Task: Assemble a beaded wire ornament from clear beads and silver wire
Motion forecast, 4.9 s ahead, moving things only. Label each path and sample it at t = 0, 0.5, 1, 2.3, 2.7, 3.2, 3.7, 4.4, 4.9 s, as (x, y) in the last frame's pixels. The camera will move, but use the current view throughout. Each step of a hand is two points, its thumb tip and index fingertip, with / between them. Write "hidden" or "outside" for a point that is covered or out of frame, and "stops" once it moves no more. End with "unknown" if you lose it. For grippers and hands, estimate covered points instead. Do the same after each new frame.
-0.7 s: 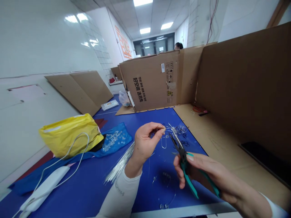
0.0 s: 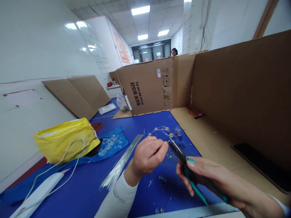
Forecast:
needle-nose pliers with teal and black handles: (187, 164) (190, 167) (193, 167) (188, 167) (193, 155) (188, 148) (186, 147) (185, 145) (185, 143)
silver wire ornament with clear beads: (159, 134) (160, 135) (162, 136) (163, 149) (159, 148) (156, 147) (157, 148) (157, 145) (157, 144)
left hand: (163, 150)/(170, 147) (165, 151)/(172, 150) (166, 153)/(174, 152) (159, 141)/(160, 142) (157, 138)/(157, 140) (156, 138)/(156, 141) (157, 135)/(156, 136) (159, 135)/(158, 136) (160, 133)/(159, 136)
right hand: (184, 160)/(180, 179) (186, 165)/(183, 180) (190, 169)/(192, 182) (186, 171)/(181, 178) (191, 162)/(188, 152) (184, 152)/(192, 152) (182, 151)/(192, 152) (182, 149)/(193, 150) (182, 148)/(191, 147)

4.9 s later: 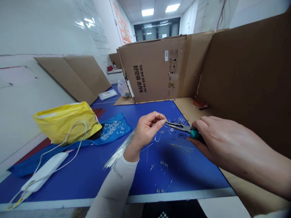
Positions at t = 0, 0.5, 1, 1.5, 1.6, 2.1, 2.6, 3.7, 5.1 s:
needle-nose pliers with teal and black handles: (192, 132) (192, 132) (190, 131) (190, 132) (190, 132) (202, 128) (206, 135) (220, 139) (220, 139)
left hand: (168, 120)/(165, 123) (167, 122)/(166, 124) (166, 120)/(164, 123) (166, 120)/(164, 124) (166, 120)/(165, 124) (163, 117)/(161, 120) (167, 120)/(163, 122) (171, 122)/(166, 127) (166, 122)/(166, 120)
right hand: (189, 136)/(200, 136) (190, 137)/(200, 136) (188, 135)/(198, 136) (189, 135)/(197, 139) (191, 134)/(197, 139) (195, 132)/(204, 135) (201, 135)/(205, 134) (167, 116)/(171, 120) (170, 115)/(172, 115)

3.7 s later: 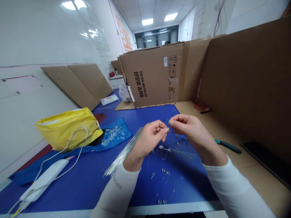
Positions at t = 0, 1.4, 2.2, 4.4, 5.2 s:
needle-nose pliers with teal and black handles: (221, 143) (221, 143) (221, 143) hidden (224, 167)
silver wire ornament with clear beads: (167, 141) (164, 135) (165, 131) (177, 136) (172, 129)
left hand: (171, 128)/(166, 133) (166, 129)/(167, 126) (162, 128)/(165, 126) (169, 136)/(176, 138) (174, 140)/(181, 142)
right hand: (167, 122)/(171, 126) (170, 121)/(172, 121) (177, 124)/(175, 122) unknown

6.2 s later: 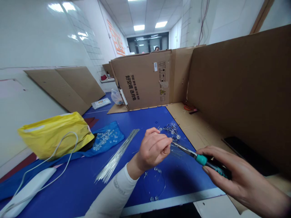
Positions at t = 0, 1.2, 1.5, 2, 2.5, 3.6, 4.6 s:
needle-nose pliers with teal and black handles: (200, 159) (195, 159) (194, 158) (196, 157) (194, 153) (193, 152) (189, 147)
silver wire ornament with clear beads: (167, 133) (169, 146) (170, 146) (170, 143) (169, 141) (168, 141) (168, 139)
left hand: (168, 141)/(173, 141) (166, 140)/(171, 141) (166, 139)/(172, 140) (167, 137)/(170, 136) (166, 138)/(168, 137) (166, 136)/(170, 134) (165, 135)/(170, 135)
right hand: (202, 166)/(196, 158) (198, 165)/(191, 156) (198, 164)/(190, 157) (197, 162)/(191, 155) (197, 157)/(189, 151) (197, 154)/(190, 150) (192, 151)/(188, 146)

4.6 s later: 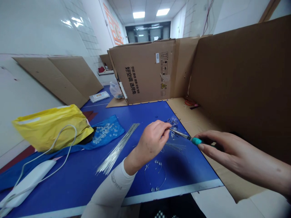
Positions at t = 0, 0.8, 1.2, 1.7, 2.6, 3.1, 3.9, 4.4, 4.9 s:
needle-nose pliers with teal and black handles: (195, 140) (193, 140) (194, 141) (194, 142) (192, 142) (192, 142) (192, 143) (194, 147) (192, 143)
silver wire ornament with clear beads: (170, 132) (169, 134) (170, 136) (169, 139) (169, 138) (169, 138) (165, 138) (166, 136) (168, 137)
left hand: (168, 129)/(173, 128) (166, 134)/(170, 133) (167, 134)/(169, 134) (169, 134)/(172, 133) (169, 135)/(171, 134) (169, 135)/(172, 134) (166, 132)/(170, 132) stops
right hand: (196, 145)/(190, 140) (192, 144)/(191, 143) (193, 145)/(192, 145) (193, 145)/(193, 147) (193, 145)/(190, 144) unknown

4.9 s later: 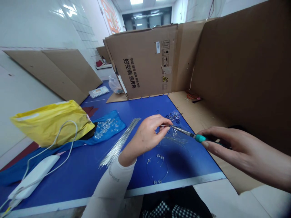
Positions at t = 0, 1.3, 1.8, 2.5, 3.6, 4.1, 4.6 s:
needle-nose pliers with teal and black handles: (199, 138) (200, 138) (199, 138) (204, 128) (210, 127) stops
silver wire ornament with clear beads: (170, 132) (167, 132) (168, 132) (159, 120) (158, 125) (158, 124) (161, 129)
left hand: (169, 125)/(172, 127) (168, 123)/(171, 123) (169, 123)/(173, 123) (159, 114)/(159, 112) (159, 113)/(159, 112) (159, 115)/(159, 114) (159, 114)/(160, 115)
right hand: (199, 141)/(193, 138) (201, 133)/(211, 153) (195, 142)/(197, 150) (206, 130)/(202, 127) (161, 109)/(161, 114) (163, 110)/(162, 114) (162, 111)/(164, 114)

